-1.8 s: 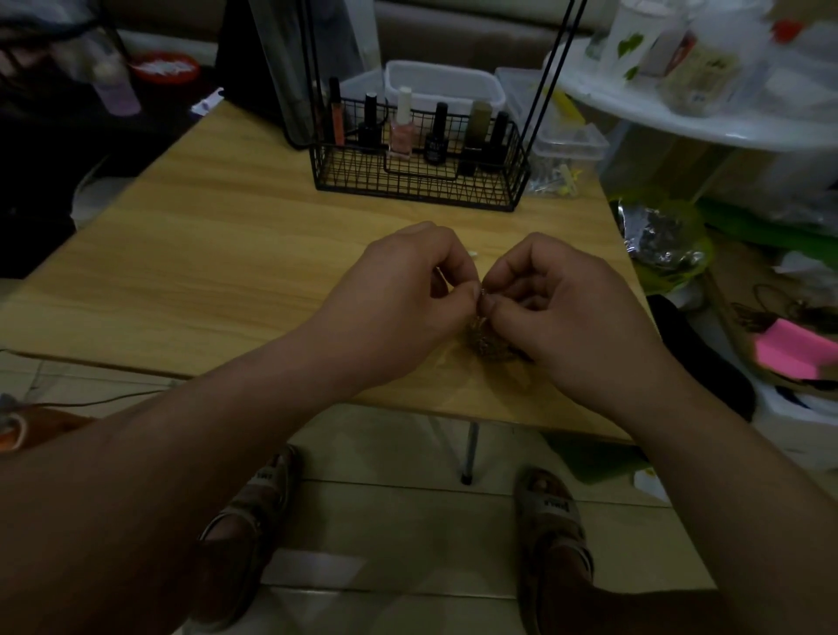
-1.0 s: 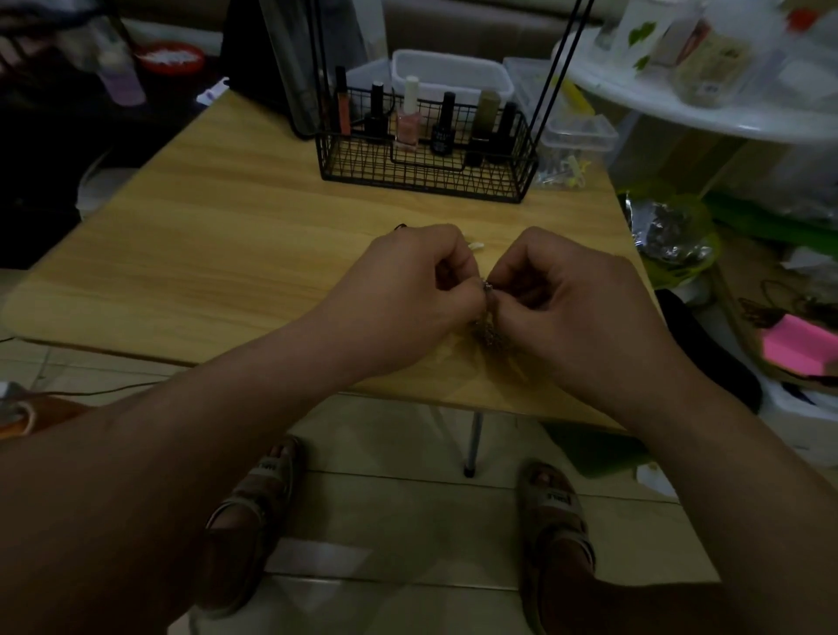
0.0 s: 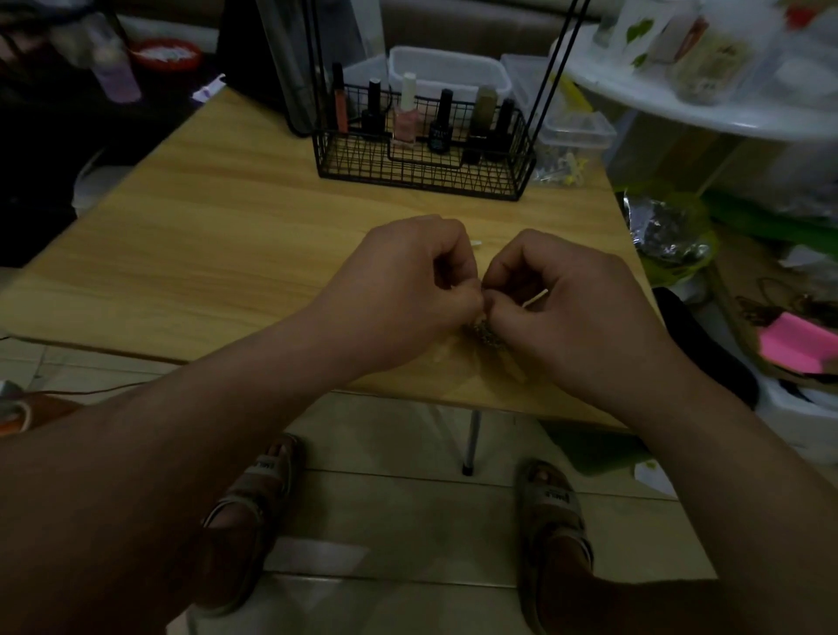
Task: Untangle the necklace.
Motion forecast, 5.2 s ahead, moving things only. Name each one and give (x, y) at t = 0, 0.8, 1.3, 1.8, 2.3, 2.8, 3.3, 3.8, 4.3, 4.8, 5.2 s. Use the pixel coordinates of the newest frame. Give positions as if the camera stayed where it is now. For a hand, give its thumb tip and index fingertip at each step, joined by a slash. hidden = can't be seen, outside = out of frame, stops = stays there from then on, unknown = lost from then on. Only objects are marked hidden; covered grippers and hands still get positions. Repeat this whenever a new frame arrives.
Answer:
silver chain necklace with brown pendant: (484, 322) (480, 280) (485, 284) (478, 306) (492, 275) (482, 280) (495, 274) (480, 272) (487, 274) (476, 270) (494, 269)
left hand: (480, 294)/(468, 288) (470, 267)/(464, 269) (472, 265)/(469, 270) (476, 291)/(470, 287) (478, 275)/(471, 280) (480, 279)/(469, 276) (480, 276)/(483, 274) (466, 266)/(467, 277) (468, 275)/(471, 281) (464, 267)/(465, 273) (476, 275)/(475, 281)
right hand: (482, 300)/(487, 290) (477, 296)/(486, 290) (510, 281)/(506, 263) (491, 291)/(480, 289) (500, 271)/(501, 274) (480, 287)/(483, 284) (503, 260)/(495, 269) (486, 252)/(475, 283) (493, 258)/(484, 274) (480, 279)/(478, 256) (503, 264)/(492, 243)

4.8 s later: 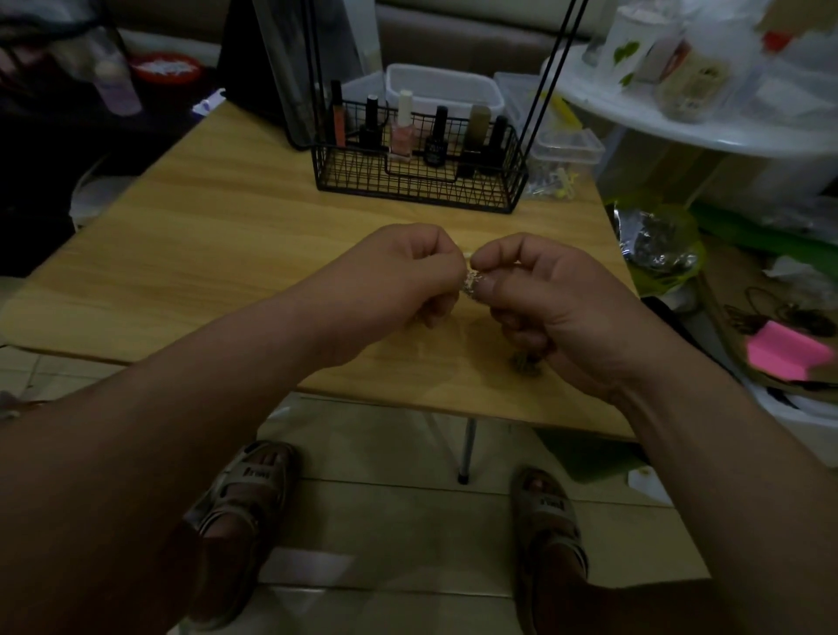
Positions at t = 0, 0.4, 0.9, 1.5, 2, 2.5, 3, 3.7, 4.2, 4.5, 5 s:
silver chain necklace with brown pendant: (471, 281) (489, 281) (495, 282) (493, 294) (498, 296) (487, 283) (490, 285) (484, 287) (475, 291) (478, 287) (491, 307)
left hand: (459, 279)/(461, 284) (471, 287)/(470, 293) (461, 271)/(464, 270) (479, 288)/(474, 294) (482, 290)/(479, 297) (474, 284)/(473, 292) (484, 290)/(477, 307) (468, 278)/(464, 290) (463, 279)/(461, 283) (468, 295)/(453, 291) (471, 314)/(477, 314)
right hand: (475, 291)/(473, 268) (497, 276)/(486, 256) (499, 269)/(486, 283) (492, 275)/(485, 296) (503, 273)/(492, 290) (493, 274)/(486, 286) (493, 270)/(483, 281) (499, 271)/(482, 289) (490, 281)/(485, 296) (489, 275)/(492, 273) (496, 293)/(480, 283)

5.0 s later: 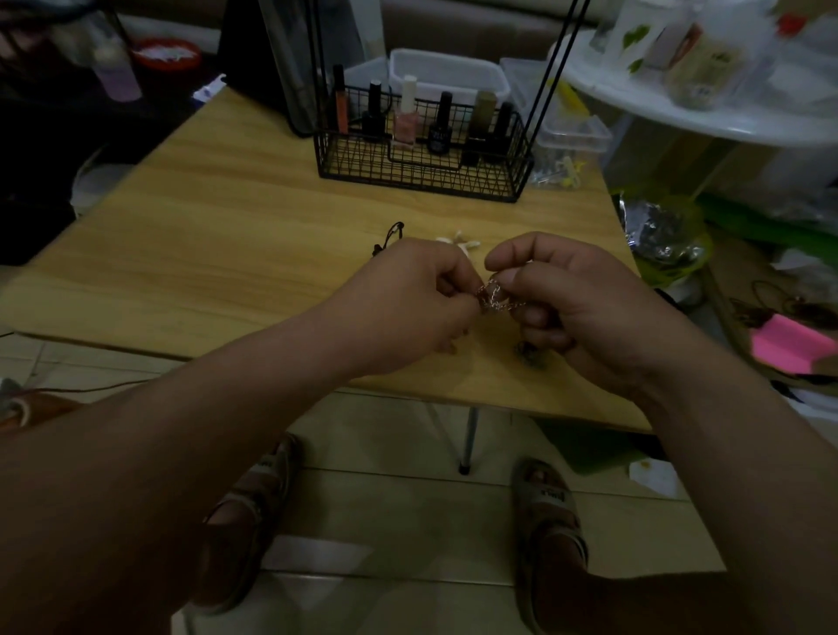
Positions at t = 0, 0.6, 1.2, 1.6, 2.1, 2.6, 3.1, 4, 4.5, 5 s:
silver chain necklace with brown pendant: (495, 296) (485, 283) (481, 284) (478, 286) (480, 280) (486, 278) (478, 271) (490, 269) (503, 282) (479, 293)
left hand: (475, 303)/(480, 303) (473, 269)/(478, 250) (470, 288)/(484, 269) (470, 292)/(483, 310) (474, 273)/(476, 289) (479, 270)/(481, 288) (468, 282)/(480, 286) (461, 260)/(470, 275) (467, 254)/(485, 282) (447, 271)/(461, 275)
right hand: (501, 282)/(484, 272) (505, 277)/(490, 265) (492, 287)/(488, 292) (495, 286)/(482, 293) (490, 297)/(486, 289) (495, 271)/(485, 282) (497, 268)/(490, 270) (524, 255)/(507, 266) (529, 253)/(507, 273) (512, 276)/(506, 281)

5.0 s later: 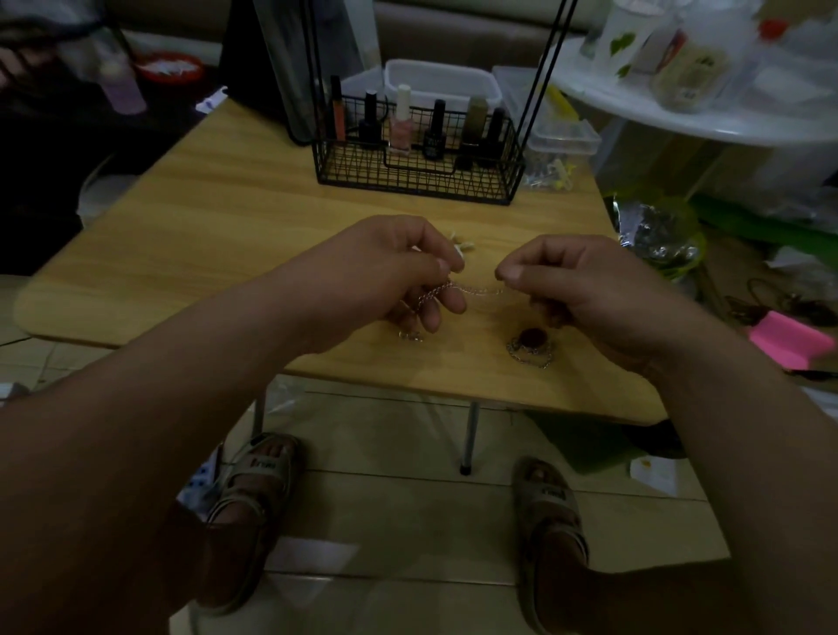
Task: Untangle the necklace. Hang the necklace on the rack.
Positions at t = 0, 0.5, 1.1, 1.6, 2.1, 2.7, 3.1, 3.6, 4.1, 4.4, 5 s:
silver chain necklace with brown pendant: (471, 291) (483, 289) (473, 286) (439, 252) (416, 303) (460, 301) (462, 290) (430, 191) (434, 211) (424, 207) (424, 207)
left hand: (441, 270)/(454, 273) (423, 310)/(422, 318) (383, 248)/(384, 271) (297, 176)/(318, 215) (219, 133)/(217, 181) (297, 152)/(380, 176) (299, 151)/(344, 147) (287, 123)/(306, 126) (314, 187)/(328, 192) (273, 173)/(297, 174) (376, 233)/(373, 224)
right hand: (503, 274)/(498, 279) (541, 257)/(531, 244) (525, 251)/(517, 250) (517, 282)/(508, 278) (540, 274)/(516, 278) (577, 264)/(554, 251) (612, 207)/(599, 206) (555, 199)/(552, 189) (543, 231)/(529, 216) (563, 243)/(545, 227) (489, 268)/(479, 253)

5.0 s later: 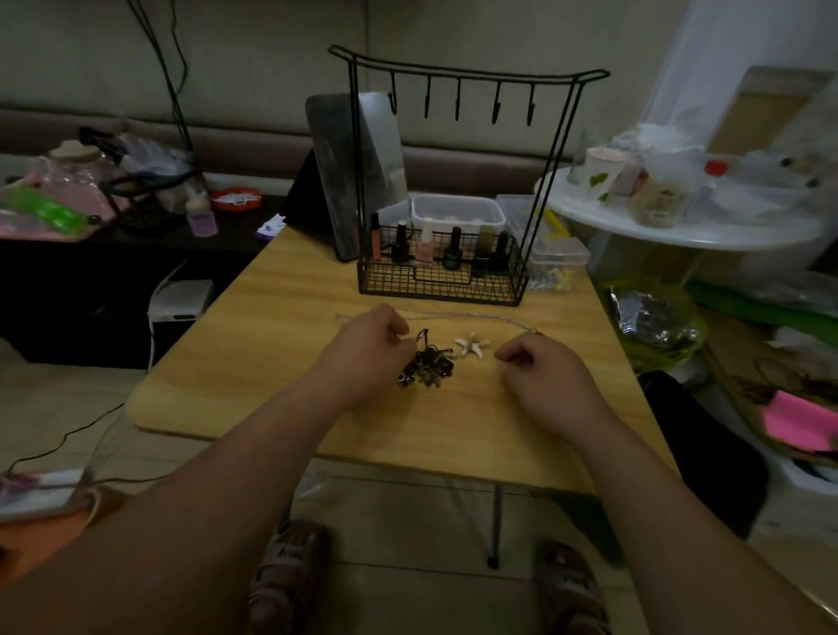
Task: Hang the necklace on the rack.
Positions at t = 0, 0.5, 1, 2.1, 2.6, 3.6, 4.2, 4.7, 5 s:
tangled bunch of black cord necklaces with starfish pendant: (429, 364) (429, 364) (434, 361) (426, 347) (458, 339) (460, 337) (466, 335) (446, 345) (455, 346)
left hand: (411, 337)/(408, 330) (373, 337)/(367, 319) (429, 348)/(415, 329) (425, 311)/(427, 317) (431, 345)/(439, 347) (451, 341)/(452, 341) (442, 337)/(439, 344) (429, 316)/(426, 323) (437, 318)/(432, 335)
right hand: (505, 363)/(495, 350) (516, 346)/(523, 327) (473, 349)/(469, 323) (442, 356)/(438, 331) (482, 317)/(475, 320) (477, 332)/(474, 330) (490, 328)/(486, 329) (476, 352)/(458, 343) (478, 344)/(473, 357)

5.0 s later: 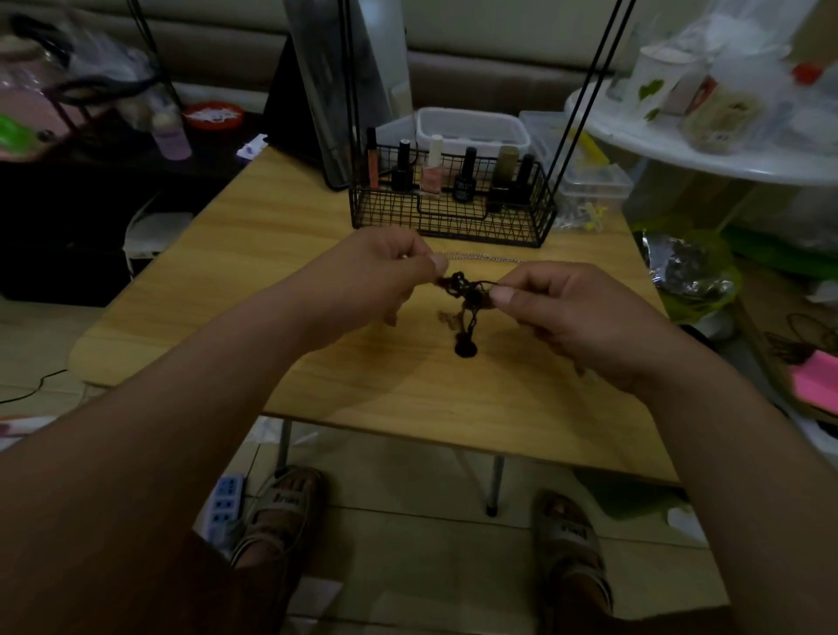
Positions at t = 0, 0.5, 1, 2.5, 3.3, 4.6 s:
tangled bunch of black cord necklaces with starfish pendant: (467, 295) (455, 306) (461, 303) (469, 317) (475, 307) (447, 268)
left hand: (445, 259)/(439, 280) (454, 290)/(466, 316) (445, 316)/(472, 301) (461, 300)/(458, 299) (455, 294)/(463, 283) (441, 252)/(441, 259)
right hand: (495, 293)/(488, 308) (515, 289)/(493, 296) (493, 323)/(485, 319) (482, 310)/(480, 318) (503, 277)/(497, 274) (492, 316)/(476, 314)

